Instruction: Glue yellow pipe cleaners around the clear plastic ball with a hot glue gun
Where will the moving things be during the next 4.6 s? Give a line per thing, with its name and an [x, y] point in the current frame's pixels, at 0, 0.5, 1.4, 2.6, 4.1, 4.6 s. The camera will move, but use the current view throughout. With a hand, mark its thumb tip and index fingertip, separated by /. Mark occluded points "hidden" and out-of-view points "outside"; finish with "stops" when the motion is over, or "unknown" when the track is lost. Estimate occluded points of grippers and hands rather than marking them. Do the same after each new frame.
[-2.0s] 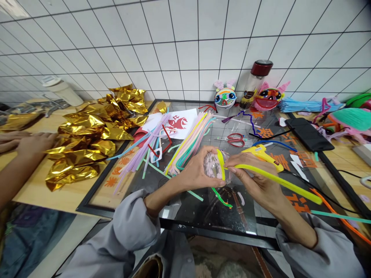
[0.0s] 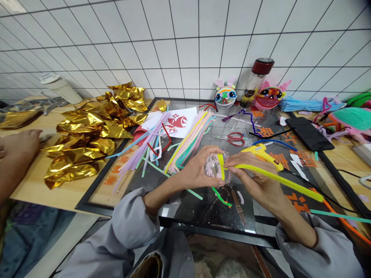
right hand: [232, 170]/[222, 167] [234, 171]/[223, 170] [235, 171]/[227, 173] stops

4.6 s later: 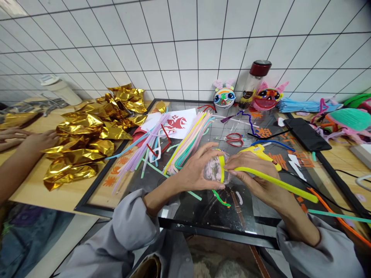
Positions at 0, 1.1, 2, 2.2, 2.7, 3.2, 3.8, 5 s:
yellow pipe cleaner: [260, 175] [221, 128] [226, 130] [226, 128] [223, 126] [225, 129] [233, 127] [227, 128]
left hand: [225, 192]/[225, 156] [219, 172]/[214, 148] [223, 183]/[219, 153] [222, 182]/[219, 152] [221, 179]/[216, 150] [222, 180]/[219, 152] [223, 181]/[220, 153] [221, 178]/[217, 151]
right hand: [234, 170]/[225, 173] [239, 163]/[226, 159] [234, 161]/[219, 150] [234, 162]/[218, 151] [242, 158]/[228, 151] [223, 149]/[220, 153] [220, 151]/[221, 159] [231, 146]/[227, 147]

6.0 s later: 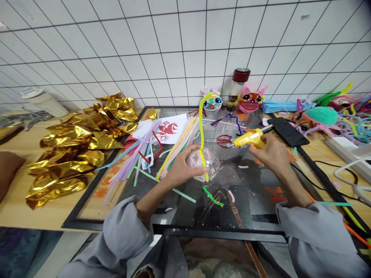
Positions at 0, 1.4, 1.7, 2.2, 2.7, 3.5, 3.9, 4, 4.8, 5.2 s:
yellow pipe cleaner: [201, 127] [211, 130] [212, 131] [212, 129] [212, 130] [216, 130] stops
yellow hot glue gun: [250, 139] [241, 145] [241, 145] [241, 146] [243, 148] [242, 146] [242, 145] [243, 146] stops
left hand: [208, 170]/[201, 150] [212, 178]/[207, 153] [212, 178]/[207, 153] [212, 177]/[207, 153] [212, 178]/[208, 153] [214, 181]/[210, 155] stops
right hand: [250, 147]/[256, 141] [239, 149]/[246, 155] [239, 150]/[247, 158] [242, 151]/[253, 160] [245, 153]/[255, 162] stops

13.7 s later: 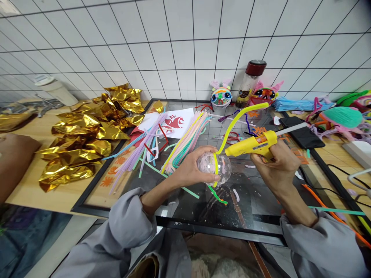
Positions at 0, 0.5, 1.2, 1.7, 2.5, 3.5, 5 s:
clear plastic ball: [214, 168] [210, 163] stops
yellow pipe cleaner: [230, 128] [214, 124] [211, 122] [213, 123] [218, 131] [238, 151] [236, 173]
yellow hot glue gun: [254, 144] [259, 142] [251, 152] [253, 155] stops
left hand: [220, 180]/[218, 153] [215, 172]/[210, 147] [214, 168]/[209, 146] [215, 168]/[209, 146] [216, 170]/[212, 147] [218, 172]/[214, 148] [218, 173]/[214, 149]
right hand: [257, 151]/[269, 162] [256, 150]/[265, 153] [258, 149]/[258, 146] [252, 150]/[257, 138] [218, 136]/[217, 137] [231, 150]/[225, 153] [226, 171]/[220, 175]

